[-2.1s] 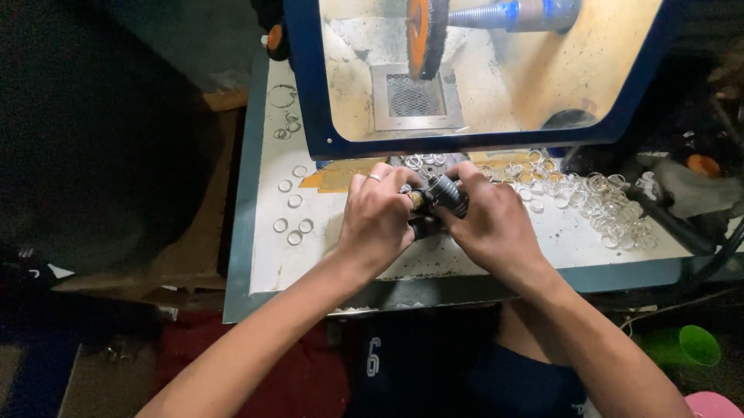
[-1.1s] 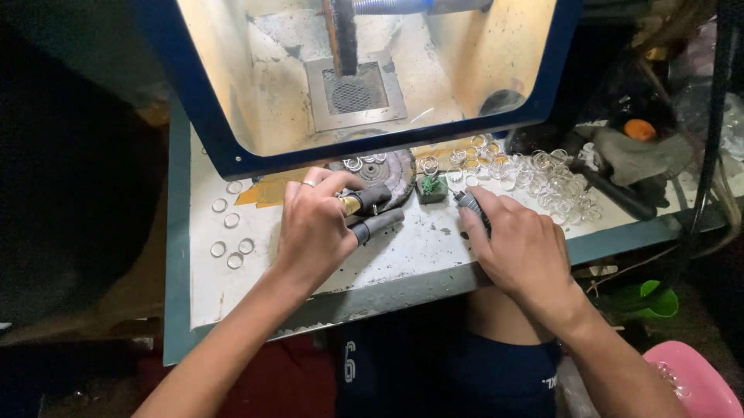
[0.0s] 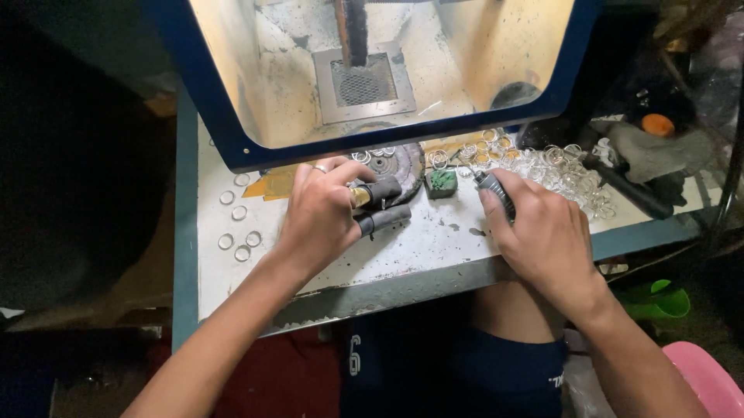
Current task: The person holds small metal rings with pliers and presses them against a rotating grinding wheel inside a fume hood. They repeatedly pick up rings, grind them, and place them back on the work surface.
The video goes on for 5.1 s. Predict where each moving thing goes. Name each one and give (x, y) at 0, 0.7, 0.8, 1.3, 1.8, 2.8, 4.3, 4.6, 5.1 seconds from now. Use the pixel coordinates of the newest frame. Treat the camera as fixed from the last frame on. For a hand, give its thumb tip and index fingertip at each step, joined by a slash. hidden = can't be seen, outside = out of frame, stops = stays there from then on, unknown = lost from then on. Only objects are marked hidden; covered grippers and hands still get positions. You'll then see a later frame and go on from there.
rotary tool handpiece with ribbed black grip: (498, 195) (439, 220) stops
right hand: (485, 194)/(494, 175) (426, 224)/(427, 202) (426, 224)/(426, 201) (425, 222)/(423, 199) (427, 224)/(426, 203) (423, 218)/(424, 202) stops

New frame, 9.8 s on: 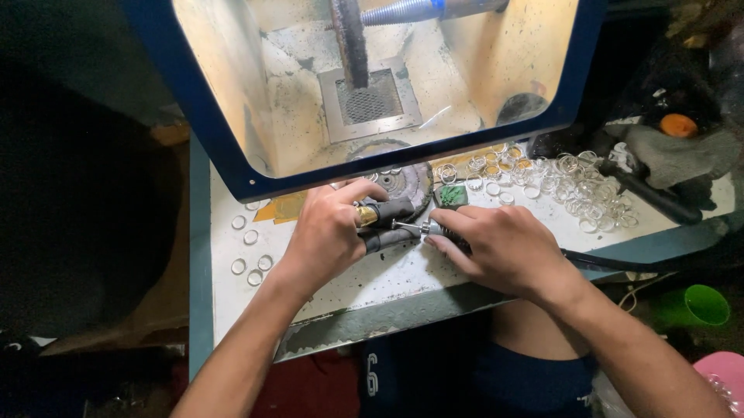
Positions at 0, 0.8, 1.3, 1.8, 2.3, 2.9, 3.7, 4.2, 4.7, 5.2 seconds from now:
rotary tool handpiece with ribbed black grip: (450, 235) (448, 235) (453, 234) (457, 228) (445, 231) (441, 232) (440, 232) (440, 232) (431, 234) (433, 236)
left hand: (376, 230)/(378, 228) (362, 231)/(377, 231) (371, 232)/(382, 225) (362, 229)/(371, 221) (378, 231)/(380, 211) (382, 235)/(381, 215) (383, 235)/(381, 213) (386, 234)/(385, 214) (384, 231)/(383, 214) (394, 236)/(383, 222)
right hand: (437, 237)/(431, 215) (436, 238)/(428, 212) (437, 236)/(431, 219) (442, 228)/(437, 215) (427, 232)/(427, 218) (423, 234)/(425, 218) (425, 234)/(425, 216) (421, 232)/(424, 217) (413, 236)/(416, 219) (416, 239)/(416, 220)

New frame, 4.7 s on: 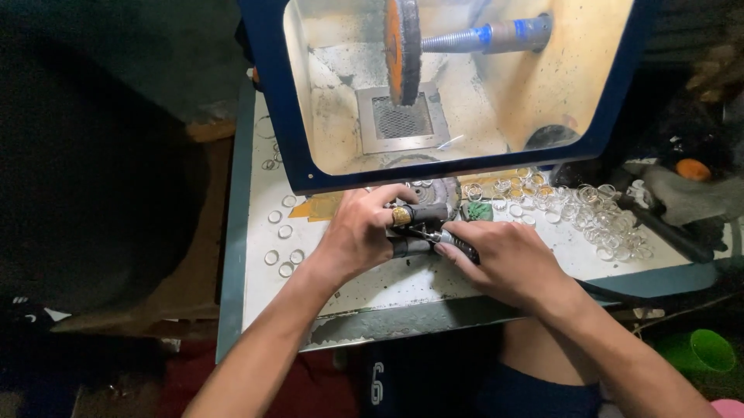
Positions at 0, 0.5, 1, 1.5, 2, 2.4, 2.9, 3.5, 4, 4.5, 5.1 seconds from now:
rotary tool handpiece with ribbed black grip: (459, 245) (461, 247) (462, 246) (462, 244) (459, 244) (460, 242) (458, 242) (461, 237) (466, 233) (464, 234) (475, 243)
left hand: (410, 240)/(412, 224) (420, 245)/(411, 231) stops
right hand: (443, 245)/(444, 230) (445, 248)/(444, 231) (447, 248)/(446, 232) (446, 244)/(446, 229) (445, 246)/(444, 231) (445, 243)/(445, 230) (442, 243)/(444, 232) (445, 240)/(450, 232) (450, 236)/(455, 232) (452, 240)/(458, 236) (458, 240)/(458, 235)

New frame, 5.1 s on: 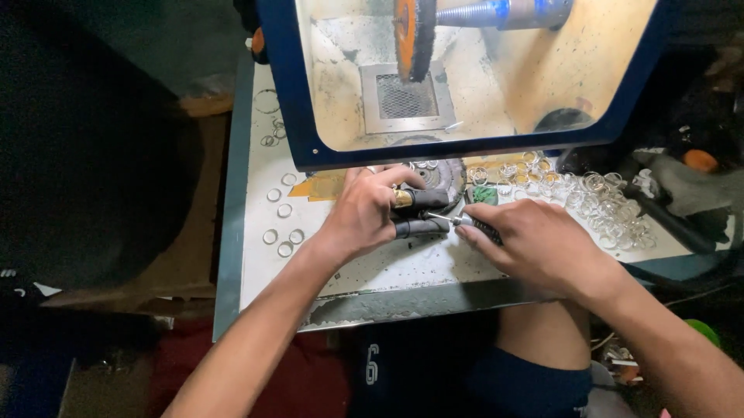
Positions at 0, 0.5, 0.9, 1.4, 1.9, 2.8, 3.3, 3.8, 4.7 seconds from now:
rotary tool handpiece with ribbed black grip: (480, 228) (478, 232) (479, 232) (480, 231) (479, 234) (479, 236) (503, 243) (548, 225) (507, 171)
small silver ring: (424, 215) (424, 218) (419, 220) (418, 219) (416, 220) (418, 219) (438, 216) (397, 214) hidden
left hand: (427, 228)/(414, 215) (396, 216)/(408, 220) (386, 216)/(410, 213) (388, 219)/(412, 213) (385, 219)/(410, 213) (386, 217)/(408, 214) (397, 210)/(421, 210) (386, 230)/(381, 226) (318, 281)/(286, 225)
right hand: (464, 224)/(463, 220) (463, 232)/(460, 217) (466, 231)/(464, 215) (467, 230)/(465, 217) (469, 233)/(462, 217) (468, 235)/(461, 213) (489, 245)/(486, 221) (540, 243)/(538, 206) (504, 180)/(517, 186)

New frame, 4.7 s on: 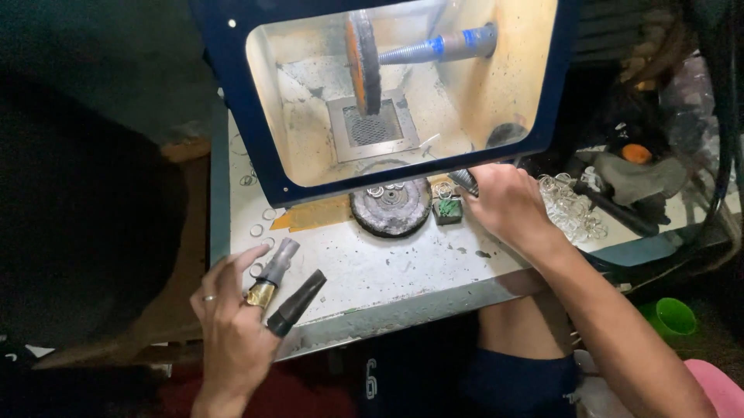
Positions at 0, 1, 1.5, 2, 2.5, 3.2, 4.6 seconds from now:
rotary tool handpiece with ribbed black grip: (467, 182) (394, 173) (407, 196) (405, 210) (409, 225) (416, 220) (497, 194)
small silver ring: hidden hidden hidden (377, 204) (392, 242) hidden (409, 245)
left hand: (305, 304)/(269, 256) (335, 289)/(322, 259) (361, 202)/(345, 173) (356, 242)/(347, 240) (388, 265)/(386, 238) (388, 253)/(393, 236) (390, 273)/(386, 260)
right hand: (466, 190)/(478, 195) (407, 165)/(398, 176) (416, 210)/(406, 203) (425, 209)/(413, 195) (411, 235)/(409, 208) (409, 223)/(407, 198) (495, 206)/(496, 192)

